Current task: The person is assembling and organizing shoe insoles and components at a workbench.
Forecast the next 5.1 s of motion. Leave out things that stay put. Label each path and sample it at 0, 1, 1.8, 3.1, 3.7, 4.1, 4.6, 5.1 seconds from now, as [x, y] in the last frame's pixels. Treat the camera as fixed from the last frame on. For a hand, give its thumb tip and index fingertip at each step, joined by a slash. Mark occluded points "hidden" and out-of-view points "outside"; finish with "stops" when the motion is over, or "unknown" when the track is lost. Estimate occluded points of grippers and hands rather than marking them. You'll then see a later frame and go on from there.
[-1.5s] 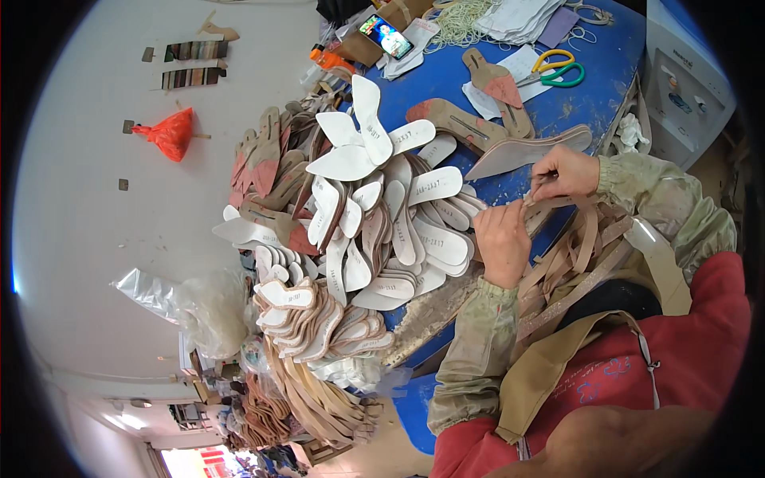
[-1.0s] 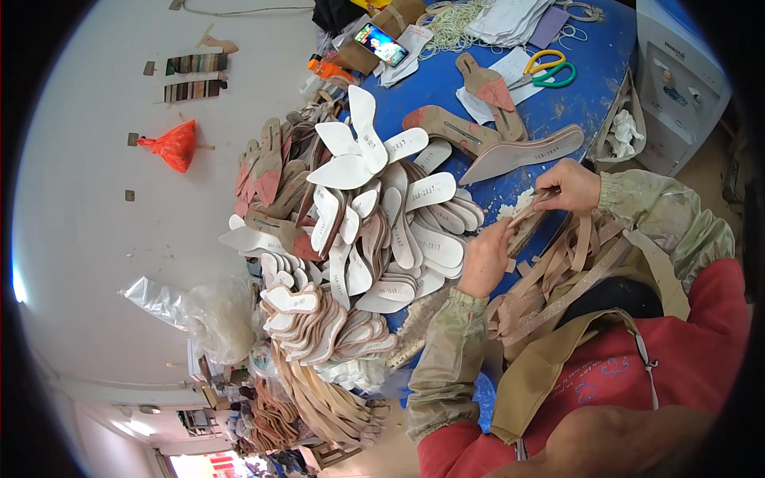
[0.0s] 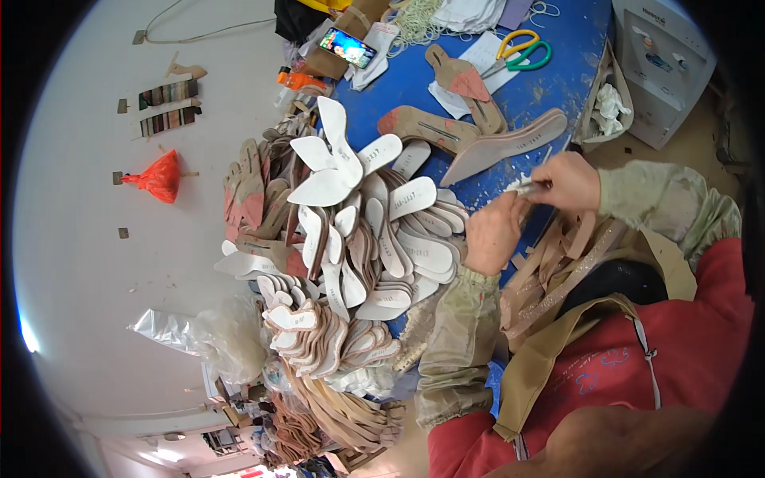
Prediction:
white insole with tan edging: [524, 194] [450, 223] [401, 321] [466, 354] [453, 351] [417, 346] [411, 358] [422, 355]
small dark thread snips: [535, 186] [499, 207] [507, 265] [495, 330] [487, 307] [471, 310] [471, 318] [466, 321]
tan glitter edging strip: [524, 197] [478, 213] [470, 274] [467, 338] [474, 325] [454, 327] [453, 333] [470, 349]
left hand: [515, 208]/[512, 190] [473, 210]/[458, 189] [394, 303]/[407, 295] [448, 335]/[439, 325] [475, 335]/[469, 320] [425, 327]/[423, 318] [426, 345]/[428, 326] [419, 350]/[418, 335]
right hand: [538, 195]/[548, 189] [485, 219]/[487, 217] [485, 287]/[485, 290] [487, 336]/[491, 335] [485, 333]/[492, 331] [458, 334]/[460, 336] [459, 343]/[461, 343] [485, 338]/[482, 334]

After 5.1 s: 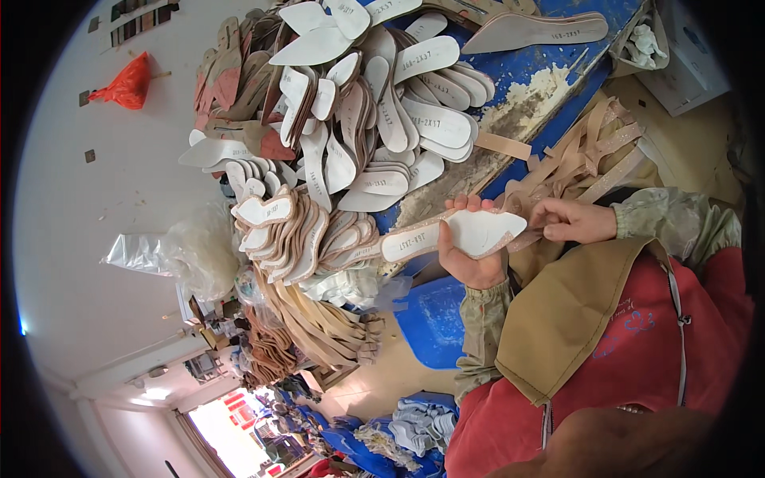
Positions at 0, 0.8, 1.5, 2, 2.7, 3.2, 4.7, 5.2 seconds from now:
white insole with tan edging: [452, 235] [450, 244] [468, 230] [518, 216] [519, 230] [505, 239] [473, 235] [460, 240]
small dark thread snips: [534, 187] [515, 197] [498, 186] [482, 176] [491, 205] [512, 234] [529, 217] [519, 215]
tan glitter edging strip: [521, 237] [488, 220] [482, 216] hidden hidden hidden hidden hidden
left hand: [449, 226]/[449, 206] [438, 243]/[439, 221] [435, 218]/[442, 215] [498, 210]/[497, 182] [453, 222]/[461, 200] [421, 222]/[447, 228] [417, 234]/[434, 200] [408, 246]/[422, 215]
right hand: [542, 225]/[537, 220] [503, 217]/[511, 214] [503, 231]/[510, 228] [463, 198]/[477, 196] [470, 224]/[492, 224] [534, 241]/[530, 239] [520, 230]/[529, 236] [513, 249]/[511, 249]

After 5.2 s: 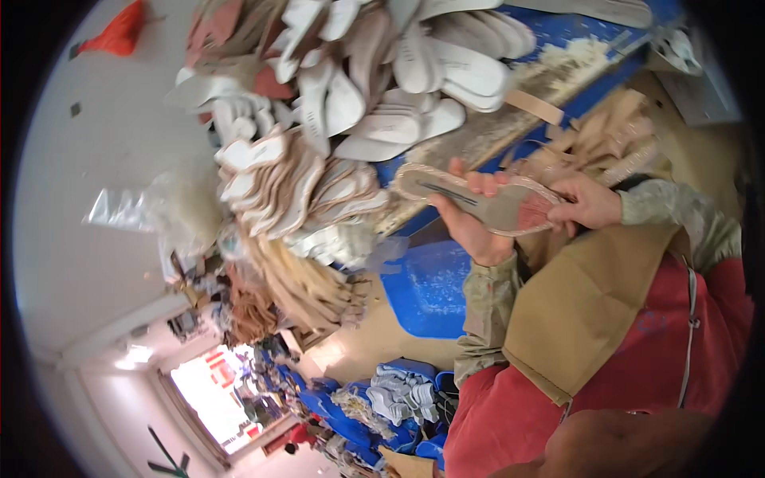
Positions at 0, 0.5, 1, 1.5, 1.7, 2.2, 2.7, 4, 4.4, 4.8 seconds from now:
white insole with tan edging: [480, 201] [242, 163] [251, 143] stops
white pointed insole: hidden hidden outside outside outside outside outside hidden [590, 17] outside
small dark thread snips: [565, 180] [554, 173] [592, 130] hidden hidden hidden hidden hidden [645, 65] [687, 50]
long tan glitter edging strip: hidden hidden [579, 145] [671, 117] [706, 157] [708, 164] [665, 128] [680, 42] [650, 80] [649, 39]
stack of white insoles: [472, 72] [472, 72] [472, 72] [472, 72] [472, 72] [472, 72] [472, 72] [472, 72] [472, 72] [494, 58]
left hand: [436, 193]/[459, 158] [244, 176]/[209, 166] [342, 192]/[335, 182] [578, 206]/[579, 173] [573, 208]/[575, 175] [658, 198]/[660, 154] [637, 217]/[643, 202] [635, 15]/outside [567, 116]/[486, 76] [537, 62]/[522, 18]
right hand: [555, 217]/[551, 217] [545, 183]/[548, 193] [588, 137]/[588, 135] [495, 41]/[521, 16] [270, 299]/[287, 257] [660, 92]/[632, 56] unknown

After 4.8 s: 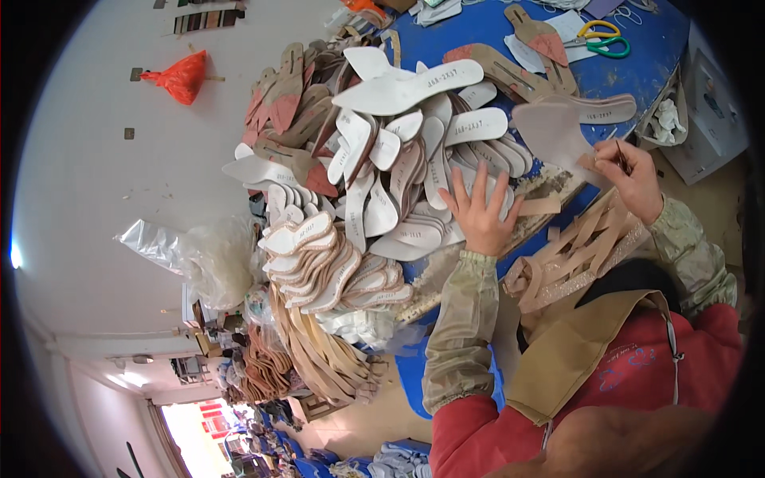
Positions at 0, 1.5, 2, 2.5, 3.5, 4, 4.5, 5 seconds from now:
white pointed insole: [568, 146] [408, 288] [405, 282] [386, 292] [419, 284] [453, 263] [419, 265] [421, 263]
small dark thread snips: [622, 158] hidden [422, 255] [394, 262] [444, 247] [470, 246] [461, 244] [452, 242]
long tan glitter edging strip: [588, 164] [506, 288] [431, 273] [403, 279] [430, 268] [461, 251] [445, 242] [439, 243]
stack of white insoles: [484, 185] [484, 153] stops
left hand: [508, 198]/[494, 171] [371, 329]/[362, 324] [411, 279]/[391, 269] [404, 285]/[378, 277] [423, 276]/[421, 268] [449, 265]/[450, 257] [422, 290]/[404, 267] [432, 249]/[429, 232]
right hand: [595, 166]/[596, 167] [507, 299]/[504, 299] [422, 271]/[425, 273] [399, 273]/[401, 275] [444, 260]/[445, 260] [472, 255]/[477, 250] [460, 246]/[462, 241] [445, 256]/[446, 254]

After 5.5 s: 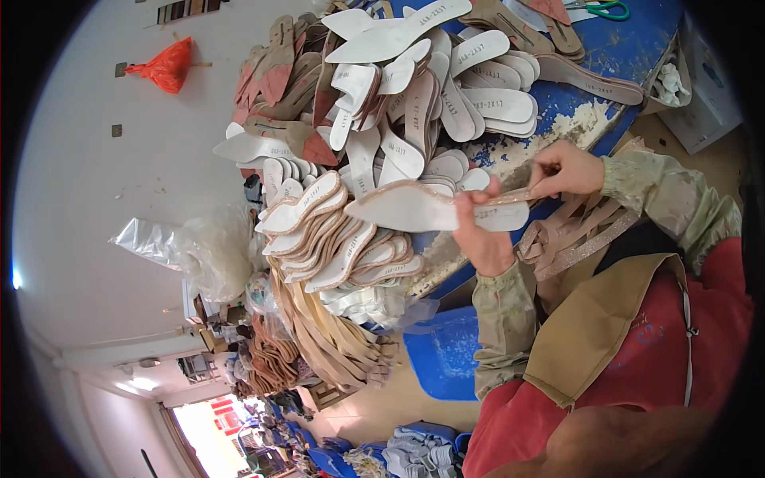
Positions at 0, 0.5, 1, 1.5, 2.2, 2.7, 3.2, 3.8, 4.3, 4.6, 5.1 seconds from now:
white pointed insole: [438, 212] [480, 237] [508, 285] [532, 260] [501, 249] [503, 242] [489, 253] [495, 261] [479, 267] [487, 268] [498, 259]
small dark thread snips: [544, 167] [544, 158] [538, 185] [553, 229] [572, 196] [578, 198] hidden hidden [542, 213] [545, 224] [550, 242]
long tan glitter edging strip: [512, 196] [511, 178] [503, 238] [530, 232] [541, 225] [557, 213] [538, 220] [532, 223] [522, 226] [519, 242] [525, 239]
left hand: [463, 194]/[476, 190] [485, 242]/[487, 216] [507, 263]/[507, 260] [511, 235]/[506, 229] [494, 227]/[492, 220] [515, 216]/[508, 197] [489, 242]/[492, 225] [493, 255]/[494, 238] [486, 261]/[486, 238] [478, 249]/[477, 241] [489, 238]/[489, 235]
right hand: [538, 198]/[542, 196] [532, 187]/[524, 187] [534, 238]/[533, 241] [547, 241]/[552, 242] [567, 224]/[566, 224] [570, 231]/[575, 232] [567, 159]/[564, 159] [548, 235]/[538, 237] [537, 228]/[540, 237] [545, 253]/[559, 252] [552, 261]/[560, 262]

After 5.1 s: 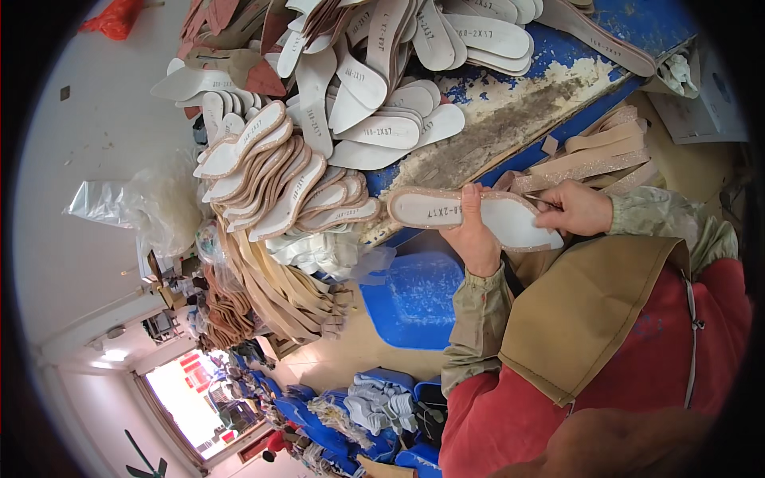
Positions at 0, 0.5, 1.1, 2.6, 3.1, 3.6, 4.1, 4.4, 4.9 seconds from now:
white pointed insole: [476, 215] [538, 207] [513, 221] [484, 234] [432, 223] [234, 144] [240, 143] stops
small dark thread snips: [540, 202] [539, 142] [543, 204] [549, 210] [517, 227] [547, 149] [518, 185] [545, 189] hidden
tan glitter edging strip: hidden hidden hidden hidden hidden hidden [508, 195] [520, 202] [558, 189]
left hand: [467, 188]/[466, 184] [515, 176]/[521, 154] [443, 195]/[466, 178] [442, 225]/[471, 195] [367, 209]/[398, 179] [264, 148]/[235, 133] [476, 228]/[474, 219] [512, 218]/[511, 209] [551, 202]/[550, 194]
right hand: [541, 226]/[550, 228] [524, 166]/[538, 168] [544, 215]/[547, 213] [542, 226]/[551, 231] [514, 238]/[519, 244] [546, 167]/[544, 173] [523, 185]/[524, 185] [538, 208]/[539, 203] [575, 163]/[572, 162]

